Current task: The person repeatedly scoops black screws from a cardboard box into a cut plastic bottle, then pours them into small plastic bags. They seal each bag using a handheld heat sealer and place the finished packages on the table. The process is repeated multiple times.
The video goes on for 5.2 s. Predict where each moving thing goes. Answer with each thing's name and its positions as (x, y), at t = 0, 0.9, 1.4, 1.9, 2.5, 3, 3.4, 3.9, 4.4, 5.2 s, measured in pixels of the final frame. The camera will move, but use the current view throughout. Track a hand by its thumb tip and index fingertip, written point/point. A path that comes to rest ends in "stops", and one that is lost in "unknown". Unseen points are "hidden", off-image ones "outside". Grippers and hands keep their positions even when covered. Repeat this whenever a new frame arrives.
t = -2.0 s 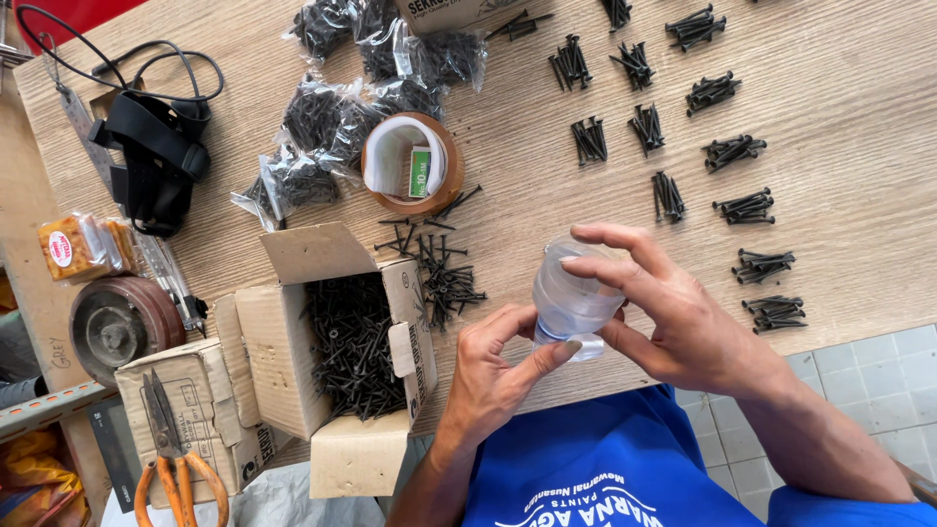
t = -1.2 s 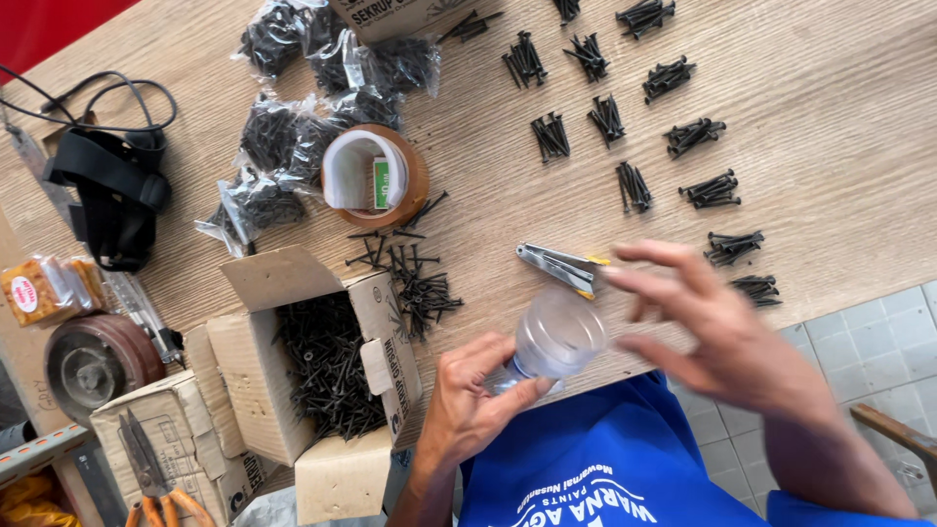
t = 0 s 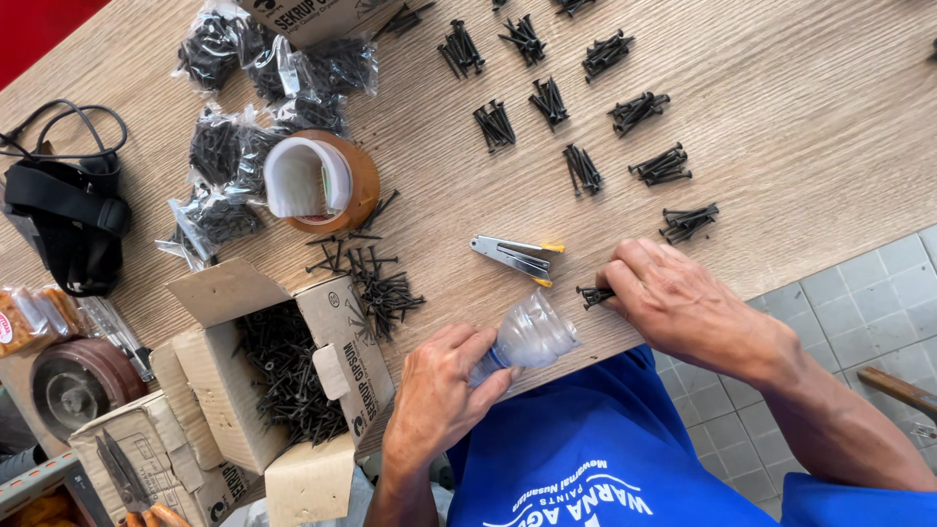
clear cut plastic bottle funnel: (530, 335) (486, 396) (552, 334) (553, 323) (546, 309) (479, 350) (386, 453) (430, 411) (452, 347) (537, 313)
small clear plastic bag: (485, 372) (523, 353) (509, 363) (505, 357) (493, 362) (480, 373) (469, 384) (420, 344) (447, 345) (485, 347)
bunch of black screws: (688, 222) (688, 225) (649, 253) (627, 261) (555, 289) (485, 325) hidden hidden hidden hidden
bunch of black screws: (583, 170) (583, 170) (583, 170) (583, 170) (583, 170) (583, 170) (583, 170) (583, 170) (583, 170) (568, 184)
left hand: (517, 370)/(495, 347) (478, 400)/(487, 355) (532, 366)/(510, 346) (536, 358)/(521, 328) (530, 345)/(518, 307) (490, 354)/(478, 311) (424, 395)/(423, 375) (407, 404)/(413, 367) (441, 350)/(432, 318) (518, 347)/(498, 314)
right hand: (607, 299)/(610, 286) (691, 247)/(686, 203) (644, 270)/(665, 247) (626, 264)/(643, 253) (572, 316)/(560, 274) (613, 222)/(616, 215) (483, 246)/(484, 238) (410, 243)/(408, 246) (445, 348)/(419, 323) (570, 196)/(598, 180)

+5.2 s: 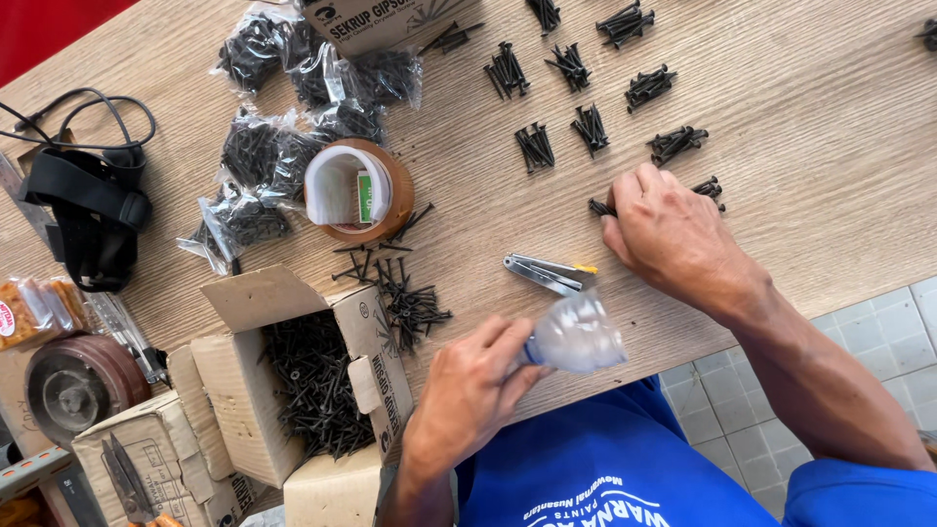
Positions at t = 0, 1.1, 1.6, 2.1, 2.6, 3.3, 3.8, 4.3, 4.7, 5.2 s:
clear cut plastic bottle funnel: (574, 335) (558, 302) (546, 298) (508, 357) (530, 306) (498, 403) (574, 287) (577, 276) (574, 291) (487, 401)
small clear plastic bag: (520, 367) (520, 361) (516, 371) (504, 373) (493, 375) (547, 333) (531, 348) (534, 339) (522, 355) (515, 306)
bunch of black screws: (602, 209) (592, 221) (565, 288) hidden hidden hidden hidden hidden hidden hidden
bunch of black screws: (709, 192) (709, 192) (709, 192) (709, 192) (709, 192) (696, 202) (668, 213) (633, 245) (588, 284) hidden
left hand: (555, 369)/(534, 334) (545, 340)/(523, 313) (539, 328)/(527, 293) (509, 350)/(496, 318) (516, 341)/(496, 300) (532, 362)/(521, 335) (565, 335)/(545, 309) (565, 316)/(545, 282) (562, 322)/(550, 275) (492, 351)/(488, 327)
right hand: (603, 221)/(631, 207) (587, 229)/(592, 218) (567, 321)/(546, 289) (581, 241)/(602, 236) (588, 298)/(599, 281) (700, 229)/(692, 181) (689, 216)/(696, 207) (642, 255)/(645, 243) (595, 308)/(580, 271) (600, 310)/(590, 297)

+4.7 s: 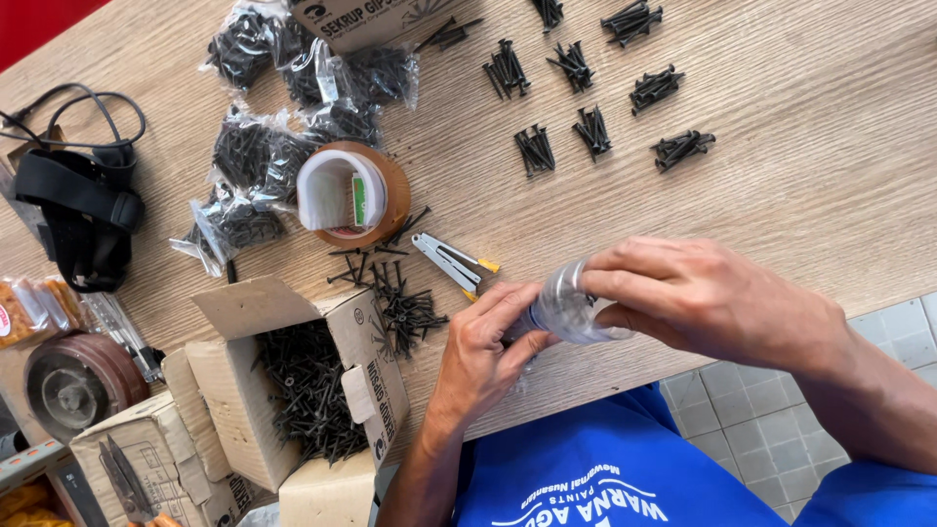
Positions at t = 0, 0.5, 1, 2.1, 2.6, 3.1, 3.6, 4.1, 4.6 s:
clear cut plastic bottle funnel: (574, 303) (484, 420) (518, 399) (573, 232) (563, 243) stops
small clear plastic bag: (520, 366) (512, 321) (522, 319) (466, 326) (470, 333) (498, 338) (486, 331) (492, 342) (506, 364)
left hand: (562, 333)/(550, 284) (489, 366)/(485, 341) (514, 369)/(507, 333) (404, 277)/(424, 284) (404, 288)/(424, 292) (439, 301)/(460, 304) (446, 308)/(461, 310) (459, 330)/(475, 336) (478, 363)/(486, 358)
right hand: (596, 323)/(581, 284) (600, 330)/(590, 317) (596, 432)/(585, 356) (582, 283)/(594, 254) (583, 324)/(611, 279) (495, 370)/(483, 345) (488, 371)/(488, 341) (509, 366)/(501, 339) (555, 367)/(556, 325)

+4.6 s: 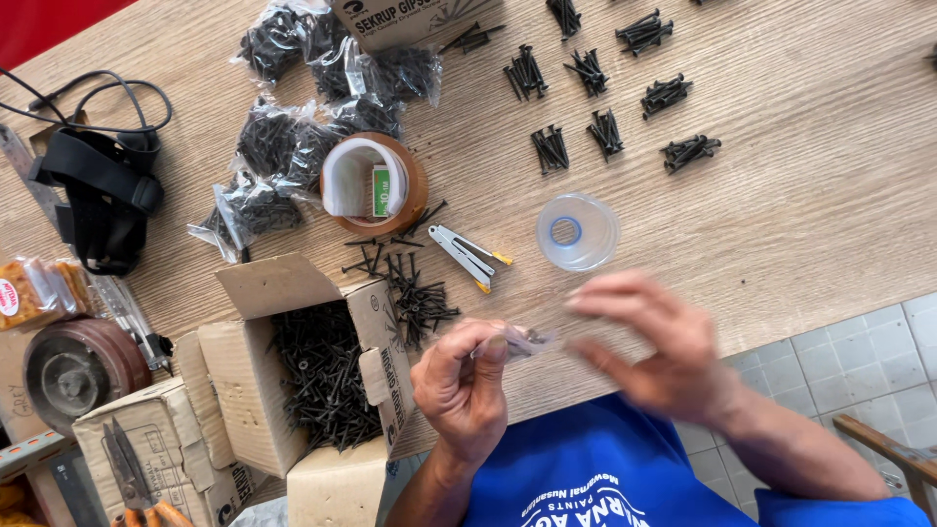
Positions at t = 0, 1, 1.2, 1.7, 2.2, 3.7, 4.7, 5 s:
clear cut plastic bottle funnel: (577, 231) (577, 231) (577, 231) (577, 231) (577, 231) (577, 231) (597, 287) (600, 313)
left hand: (496, 340)/(502, 337) (543, 310)/(536, 317) (534, 321)/(533, 319) (534, 329)/(521, 333) (541, 347)/(525, 317) (518, 350)/(526, 345) (511, 346)/(529, 343) (516, 345)/(534, 339)
right hand: (568, 351)/(571, 308) (614, 281)/(626, 222) (606, 328)/(612, 315) (580, 337)/(567, 341) (574, 359)/(565, 359) (580, 366)/(556, 371) (648, 319)/(647, 311) (645, 364)/(650, 352)

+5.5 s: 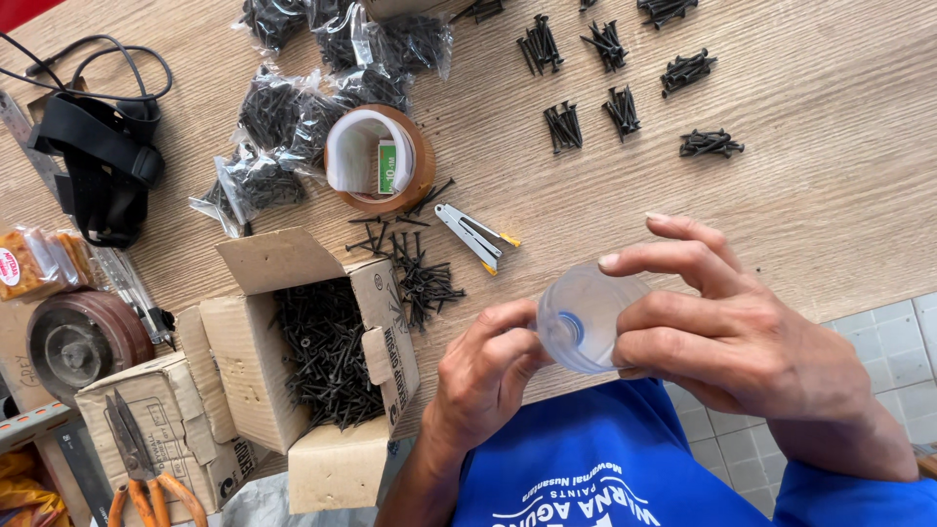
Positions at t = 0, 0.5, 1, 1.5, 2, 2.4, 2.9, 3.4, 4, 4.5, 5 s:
clear cut plastic bottle funnel: (589, 318) (570, 303) (566, 282) (583, 289) (610, 263) (623, 240) (622, 239) (624, 238) (545, 368) (605, 282) (715, 137)
small clear plastic bag: (533, 337) (515, 331) (525, 333) (527, 335) (558, 305) (578, 281) (578, 278) (575, 275) (560, 284) (514, 314) (520, 299)
bunch of black screws: (710, 143) (710, 143) (710, 143) (710, 143) (697, 146) (686, 166) (674, 176) (660, 211) hidden hidden hidden
left hand: (553, 349)/(536, 336) (545, 346)/(541, 303) (571, 333)/(550, 296) (579, 332)/(563, 295) (590, 299)/(565, 274) (597, 279)/(575, 255) (594, 280)/(574, 255) (603, 277)/(577, 246) (548, 318)/(543, 297) (548, 311)/(536, 281) (509, 295)/(518, 285)
right hand: (646, 362)/(623, 360) (614, 348)/(600, 339) (600, 315)/(595, 304) (624, 338)/(604, 296) (701, 160)/(720, 144) (701, 164)/(717, 157) (678, 181)/(701, 165) (668, 221)/(677, 216) (681, 301)/(676, 273) (639, 325)/(651, 306) (699, 177)/(721, 166)

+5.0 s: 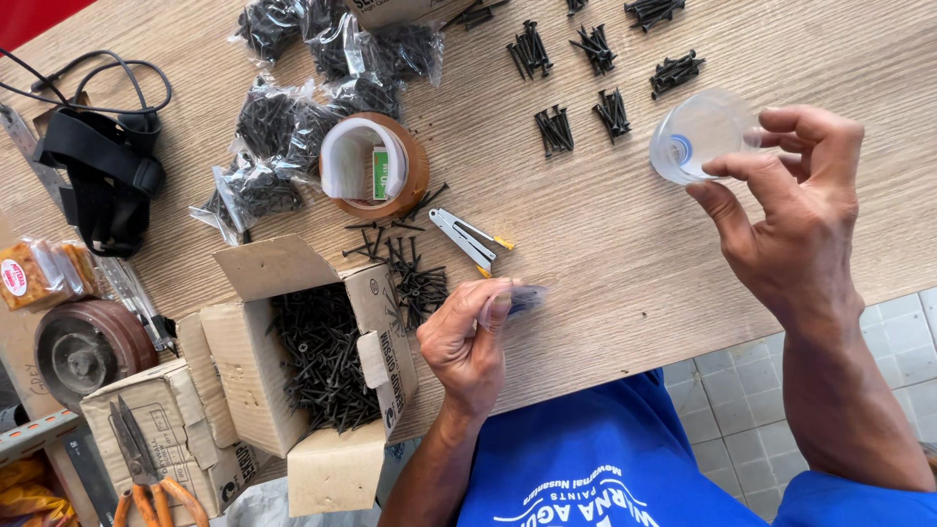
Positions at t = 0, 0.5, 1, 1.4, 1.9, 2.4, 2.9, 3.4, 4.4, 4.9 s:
small clear plastic bag: (514, 302) (534, 310) (524, 299) (527, 293) (530, 306) (530, 304) (525, 308) (520, 314) (530, 309) (521, 316)
left hand: (503, 298)/(512, 288) (528, 313)/(536, 307) (495, 301)/(486, 306) (519, 311)/(507, 279) (512, 307)/(514, 303) (505, 294)/(504, 290) (498, 302)/(513, 283) (495, 312)/(508, 287) (513, 294)/(518, 294) (497, 301)/(499, 306)
right hand: (690, 179)/(711, 168) (546, 312)/(546, 301) (555, 289)/(564, 284) (550, 297)/(547, 274) (557, 295)/(554, 293) (552, 289)/(543, 290) (543, 307)/(534, 288) (543, 302)/(540, 298) (540, 290)/(532, 285) (528, 276)/(519, 268)

